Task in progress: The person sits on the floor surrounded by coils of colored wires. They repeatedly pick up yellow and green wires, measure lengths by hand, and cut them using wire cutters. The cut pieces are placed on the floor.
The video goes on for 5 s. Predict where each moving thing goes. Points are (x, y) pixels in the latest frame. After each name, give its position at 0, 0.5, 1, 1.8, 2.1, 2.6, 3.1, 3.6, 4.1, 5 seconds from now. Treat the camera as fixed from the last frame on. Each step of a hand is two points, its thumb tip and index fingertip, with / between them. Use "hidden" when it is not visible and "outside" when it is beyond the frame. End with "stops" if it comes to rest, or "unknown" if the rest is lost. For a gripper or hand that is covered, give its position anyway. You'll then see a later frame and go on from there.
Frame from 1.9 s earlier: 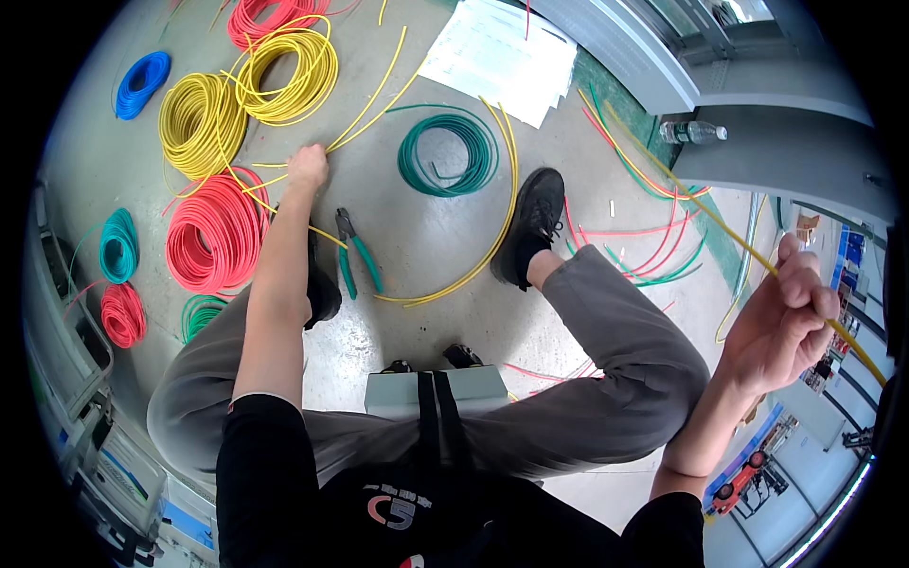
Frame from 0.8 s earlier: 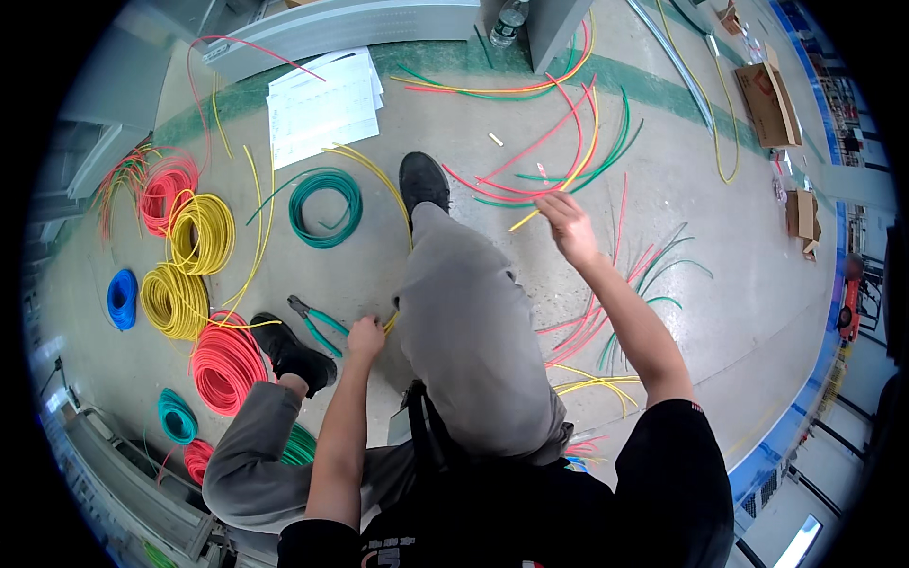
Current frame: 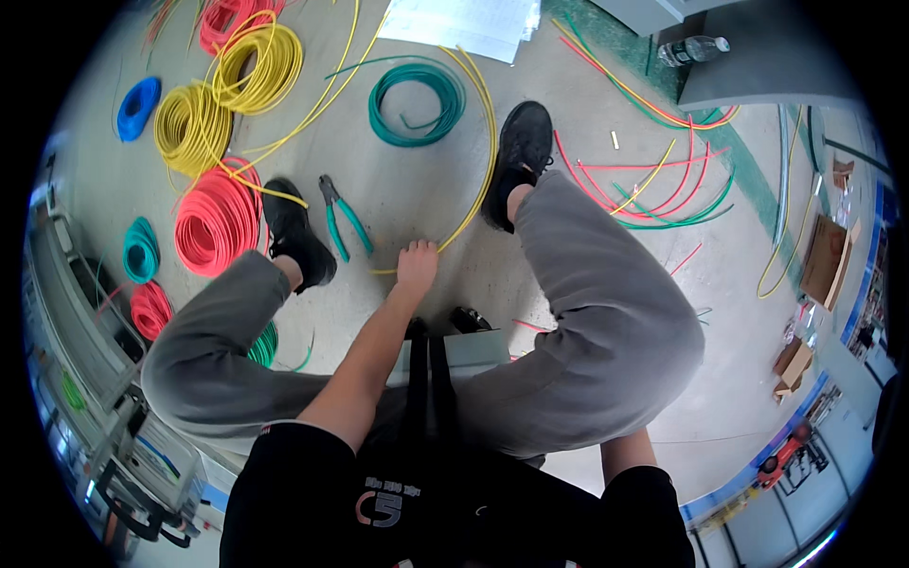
yellow wire piece: (483, 192) (477, 176) (389, 158) (322, 269) (580, 56) (603, 20) outside (348, 144) (256, 223) (268, 245)
yellow wire piece: hidden hidden hidden hidden (199, 153) (182, 64) hidden (300, 340) (198, 369) (177, 366)
left hand: (430, 259)/(428, 253) (419, 250)/(420, 252) (344, 206)/(335, 214) (178, 372)/(178, 355) (199, 170)/(199, 164) (109, 175)/(112, 175) unknown
right hand: (581, 279)/(581, 272) (679, 214)/(676, 197) (320, 226)/(288, 165) (311, 293)/(316, 277) (378, 78)/(383, 113) outside unknown

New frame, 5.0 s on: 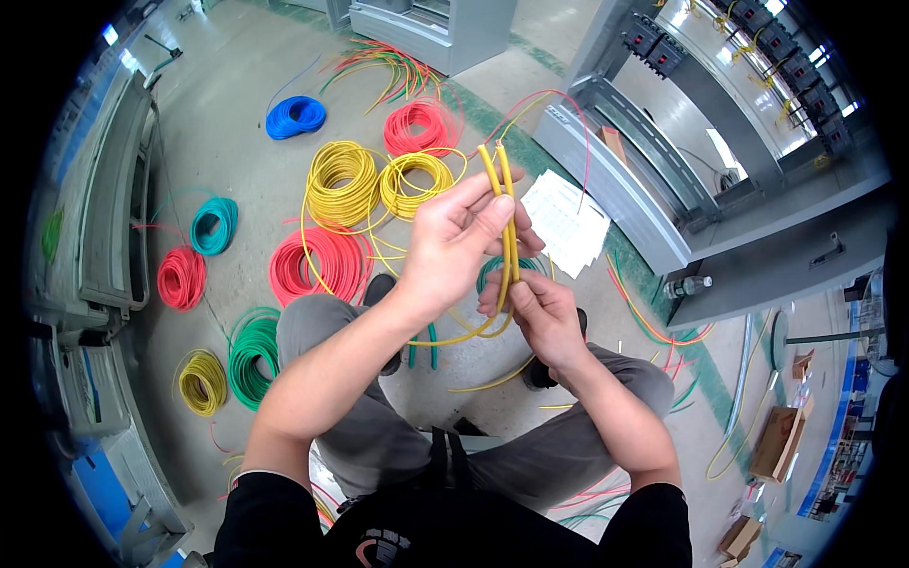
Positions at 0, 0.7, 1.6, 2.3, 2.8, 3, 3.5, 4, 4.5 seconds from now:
green-handled wire cutters: (423, 342) (423, 342) (423, 342) (423, 342) (423, 342) (423, 342) (423, 342) (422, 346) (557, 331)
yellow wire piece: (508, 312) (518, 335) (606, 329) (589, 341) (599, 344) (581, 342) (625, 355) (642, 363) (643, 358)
yellow wire piece: (483, 327) (503, 354) (605, 334) (587, 343) (596, 345) (579, 342) (622, 352) (639, 359) (640, 355)
left hand: (510, 198)/(521, 179) (515, 188)/(529, 179) (524, 332)/(543, 325) (566, 344)/(568, 336) (513, 305)/(528, 302) (547, 332)/(559, 332) (478, 305)/(470, 298) (432, 340)/(413, 327) (562, 340)/(577, 316)
right hand: (518, 284)/(489, 278) (526, 280)/(505, 291) (712, 247)/(720, 243) (590, 350)/(600, 350) (625, 363)/(627, 361) (577, 348)/(571, 357) (586, 310)/(582, 323) (606, 321)/(604, 337) (620, 317)/(615, 333)

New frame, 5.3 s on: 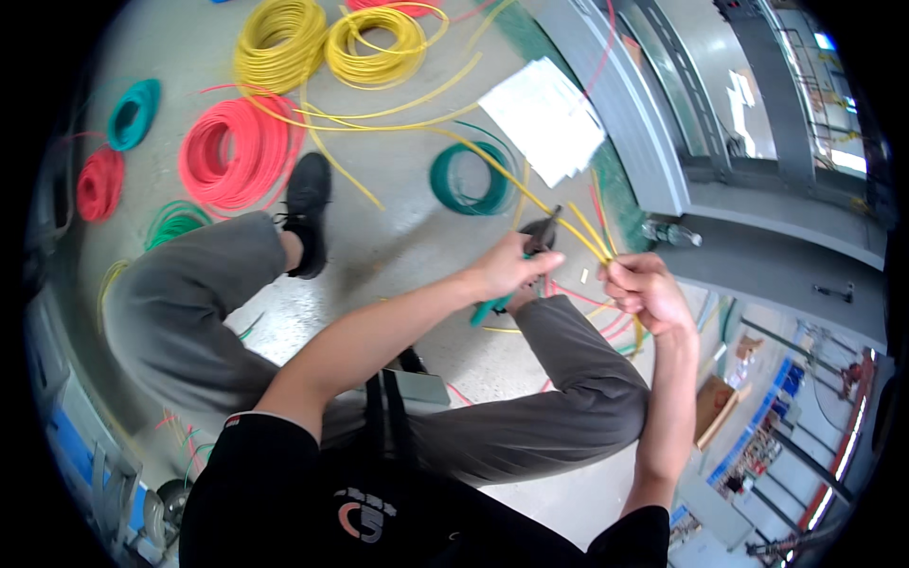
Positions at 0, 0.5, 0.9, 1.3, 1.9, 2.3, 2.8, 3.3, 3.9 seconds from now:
green-handled wire cutters: (523, 264) (403, 240) (348, 263) stops
yellow wire piece: (639, 329) (709, 360) (644, 311) (635, 314) (692, 334) (645, 308) (596, 310) (604, 315) (501, 306)
yellow wire piece: (638, 327) (700, 351) (620, 284) (525, 229) (389, 106) (410, 139) stops
yellow wire piece: hidden hidden hidden hidden hidden hidden (276, 76) hidden (472, 327)
left hand: (560, 260)/(542, 274) (414, 252)/(401, 240) (572, 285)/(581, 264) (503, 239)/(527, 233) (411, 102)/(415, 100) (435, 119)/(432, 121) (286, 70)/(282, 71) unknown
right hand: (612, 264)/(603, 281) (814, 309)/(800, 281) (803, 314)/(803, 284) (752, 270)/(759, 245) (780, 327)/(795, 303) (779, 331)/(799, 311) (771, 329)/(779, 291) (737, 212)/(728, 178) (632, 201)/(588, 172)

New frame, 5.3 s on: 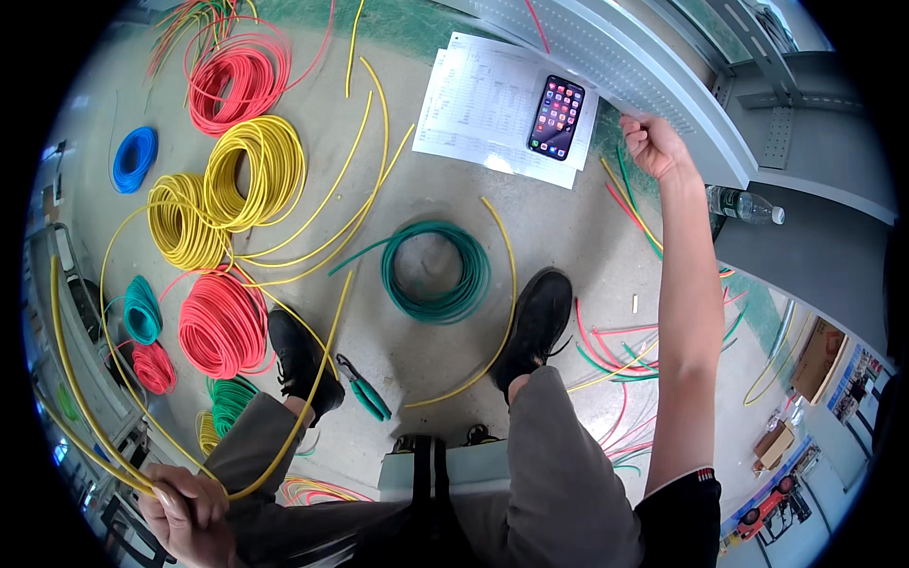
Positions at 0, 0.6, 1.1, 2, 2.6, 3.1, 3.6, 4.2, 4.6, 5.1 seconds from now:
printed white paper sheet: (537, 62) (550, 69) (531, 63) (515, 112) (508, 122) (499, 137) stops
yellow wire piece: (227, 497) (233, 486) (235, 484) (240, 503) outside outside outside outside outside outside
yellow wire piece: (163, 480) (168, 466) (165, 466) (180, 496) outside outside outside outside outside outside
left hand: (154, 483)/(182, 488) (156, 467)/(184, 471) (160, 468)/(190, 474) (171, 512)/(192, 494) outside unknown
right hand: (630, 114)/(626, 115) (628, 114)/(628, 121) (626, 115)/(627, 122) (596, 151)/(594, 158) unknown

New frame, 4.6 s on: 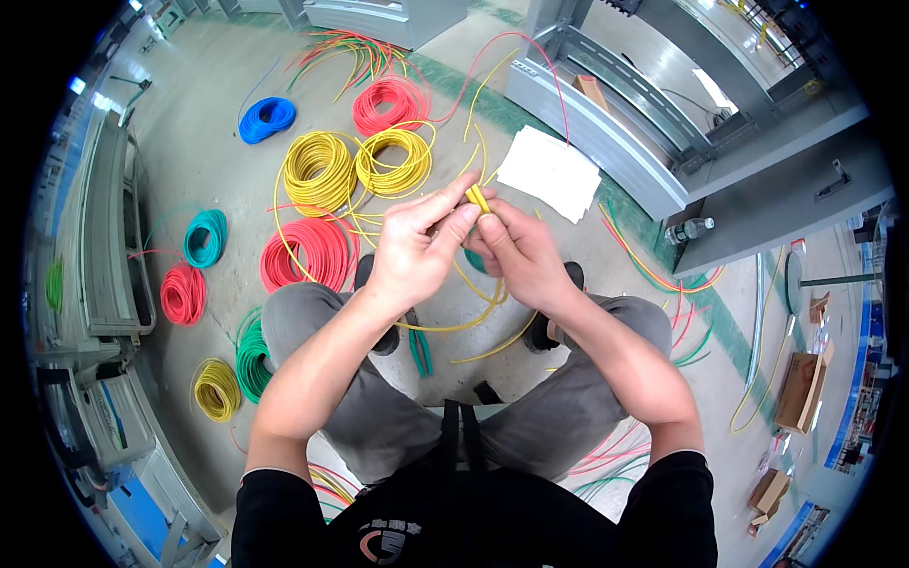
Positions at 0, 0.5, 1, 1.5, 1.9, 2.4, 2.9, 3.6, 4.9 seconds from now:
green-handled wire cutters: (419, 345) (419, 345) (419, 345) (419, 345) (419, 345) (419, 345) (417, 339) (523, 242) (521, 259)
yellow wire piece: (494, 297) (469, 264) (541, 298) (605, 234) (586, 280) (568, 286) (607, 243) (634, 245) (631, 260)
yellow wire piece: (469, 325) (439, 315) (542, 310) (602, 247) (585, 292) (566, 289) (601, 234) (626, 238) (621, 256)
left hand: (472, 212)/(476, 174) (504, 253)/(509, 234) (496, 314)/(500, 303) (582, 258)/(576, 252) (482, 307)/(484, 299) (506, 281)/(508, 277) (432, 338)/(404, 337) (528, 259)/(533, 235) (545, 261)/(542, 267)
right hand: (483, 219)/(460, 214) (516, 164)/(494, 179) (672, 130)/(653, 128) (675, 158)/(664, 162) (660, 173)/(650, 173) (530, 287)/(530, 283) (598, 245)/(596, 234) (633, 245)/(631, 234) (630, 247)/(626, 241)

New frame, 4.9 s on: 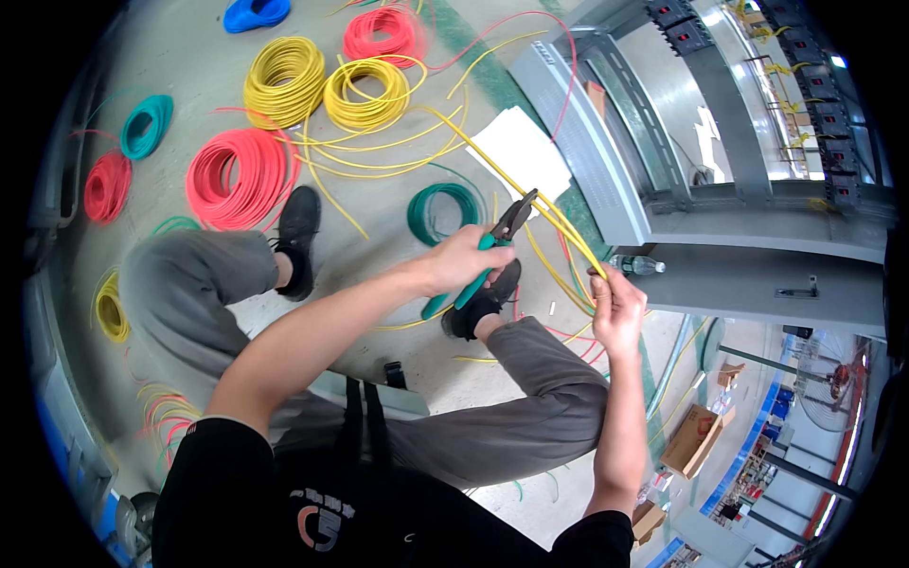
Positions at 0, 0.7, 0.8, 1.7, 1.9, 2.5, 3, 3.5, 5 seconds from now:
green-handled wire cutters: (487, 251) (321, 295) (328, 293) stops
yellow wire piece: (598, 291) (599, 312) (594, 317) (626, 326) (638, 337) (618, 347) (619, 351) (567, 373) (536, 354)
yellow wire piece: (595, 287) (593, 323) (589, 329) (423, 153) (424, 145) (399, 170) (415, 173) stops
left hand: (511, 261)/(505, 266) (367, 284)/(359, 273) (409, 276)/(404, 261) (420, 162)/(424, 157) (421, 149)/(427, 141) (390, 179)/(390, 172) (550, 350)/(550, 345) (499, 383)/(498, 376) (408, 380)/(399, 378)
right hand: (602, 278)/(600, 270) (663, 244)/(647, 237) (664, 244)/(644, 237) (703, 283)/(686, 263) (715, 308)/(702, 285) (721, 343)/(711, 321) (706, 307)/(693, 287) (708, 297)/(704, 281) (665, 256)/(651, 243)

